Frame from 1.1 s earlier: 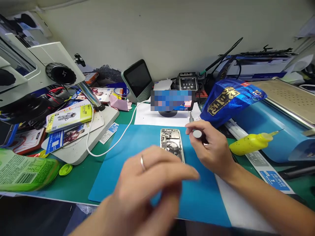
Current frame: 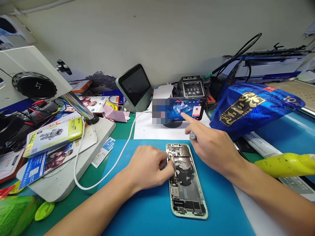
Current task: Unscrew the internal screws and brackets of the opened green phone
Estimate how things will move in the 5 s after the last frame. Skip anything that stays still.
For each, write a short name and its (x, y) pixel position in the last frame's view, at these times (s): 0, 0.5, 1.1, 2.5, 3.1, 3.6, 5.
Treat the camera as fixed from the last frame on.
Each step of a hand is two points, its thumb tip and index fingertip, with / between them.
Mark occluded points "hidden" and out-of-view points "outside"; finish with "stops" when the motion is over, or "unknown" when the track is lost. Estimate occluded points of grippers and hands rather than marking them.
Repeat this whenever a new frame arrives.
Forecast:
gray precision screwdriver: (193, 136) (202, 128) (200, 136) (197, 137) (198, 138) (202, 134) (219, 163)
left hand: (169, 162)/(157, 169) (171, 162)/(157, 169) (170, 162)/(157, 169) (171, 162)/(158, 169) (170, 162)/(158, 170) (168, 165)/(157, 169) (169, 178)/(155, 178)
right hand: (196, 135)/(187, 133) (201, 127)/(195, 122) (200, 132)/(190, 123) (198, 134)/(187, 126) (198, 134)/(189, 131) (198, 131)/(194, 130) (223, 146)/(222, 162)

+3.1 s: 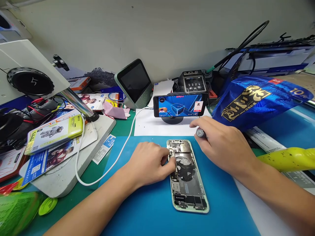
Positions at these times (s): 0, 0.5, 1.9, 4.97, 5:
gray precision screwdriver: (200, 133) (204, 129) (222, 158) (242, 167) (233, 167)
left hand: (172, 158)/(159, 166) (169, 161)/(158, 165) (170, 173)/(157, 173) (147, 138)/(144, 148) (148, 138)/(145, 148)
right hand: (200, 130)/(191, 126) (200, 126)/(195, 126) (226, 141)/(225, 157) (226, 163)/(210, 151) (219, 168)/(207, 156)

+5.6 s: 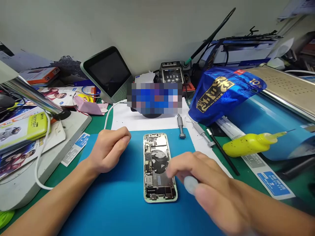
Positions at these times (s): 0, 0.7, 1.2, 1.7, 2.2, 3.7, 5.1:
gray precision screwdriver: (191, 184) (172, 170) (177, 185) (182, 178) (180, 148) (164, 171) (177, 151)
left hand: (125, 136)/(122, 147) (128, 138)/(125, 150) (130, 141)/(125, 151) (130, 141)/(124, 151) (129, 140)/(125, 150) (177, 192)/(169, 166) (129, 151)/(135, 144)
right hand: (191, 193)/(166, 177) (172, 173)/(158, 166) (162, 175)/(157, 169) (208, 188)/(160, 163) (183, 129)/(162, 142) (154, 174)/(150, 148) (164, 151)/(166, 139)

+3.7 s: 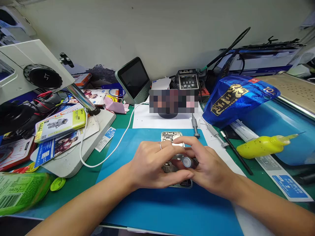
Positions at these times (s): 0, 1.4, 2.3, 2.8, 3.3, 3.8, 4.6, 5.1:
gray precision screwdriver: (183, 161) (195, 145) (189, 148) (178, 158) (174, 161) (152, 131) (155, 136) (156, 137)
gray precision screwdriver: (194, 125) (194, 125) (194, 125) (194, 125) (194, 125) (194, 126) (205, 128) (204, 135)
left hand: (197, 174)/(189, 155) (155, 142)/(160, 138) (158, 143)/(163, 145) (180, 164)/(176, 152) (185, 164)/(185, 159) (154, 128)/(155, 131) (156, 134)/(154, 137) (158, 143)/(155, 145)
right hand: (174, 163)/(171, 143) (185, 144)/(185, 136) (191, 145)/(183, 138) (175, 161)/(172, 137) (174, 162)/(169, 134) (194, 125)/(197, 124) (206, 120)/(204, 123) (206, 122)/(206, 122)

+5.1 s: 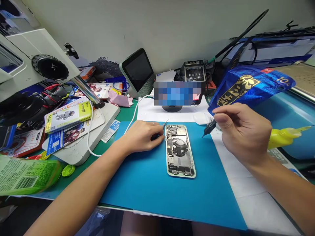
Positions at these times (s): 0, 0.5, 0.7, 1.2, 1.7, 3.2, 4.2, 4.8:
gray precision screwdriver: (160, 130) (156, 128) (155, 132) (163, 132) (161, 128) (147, 118) (158, 126) (159, 127)
gray precision screwdriver: (211, 127) (205, 120) (203, 121) (206, 125) (199, 121) hidden (164, 124) (164, 124)
silver precision screwdriver: (221, 127) (221, 127) (221, 127) (221, 127) (221, 127) (221, 127) (217, 124) (224, 157)
left hand: (162, 135)/(160, 138) (157, 130)/(157, 129) (159, 129)/(157, 130) (163, 130)/(156, 134) (161, 133)/(153, 138) (144, 123)/(140, 130) (162, 129)/(159, 121) (166, 133)/(168, 131)
right hand: (213, 114)/(213, 114) (199, 119)/(202, 107) (198, 121)/(201, 106) (194, 129)/(198, 113) (194, 127)/(196, 108) (165, 147)/(159, 135) (215, 143)/(216, 132) (238, 137)/(232, 141)

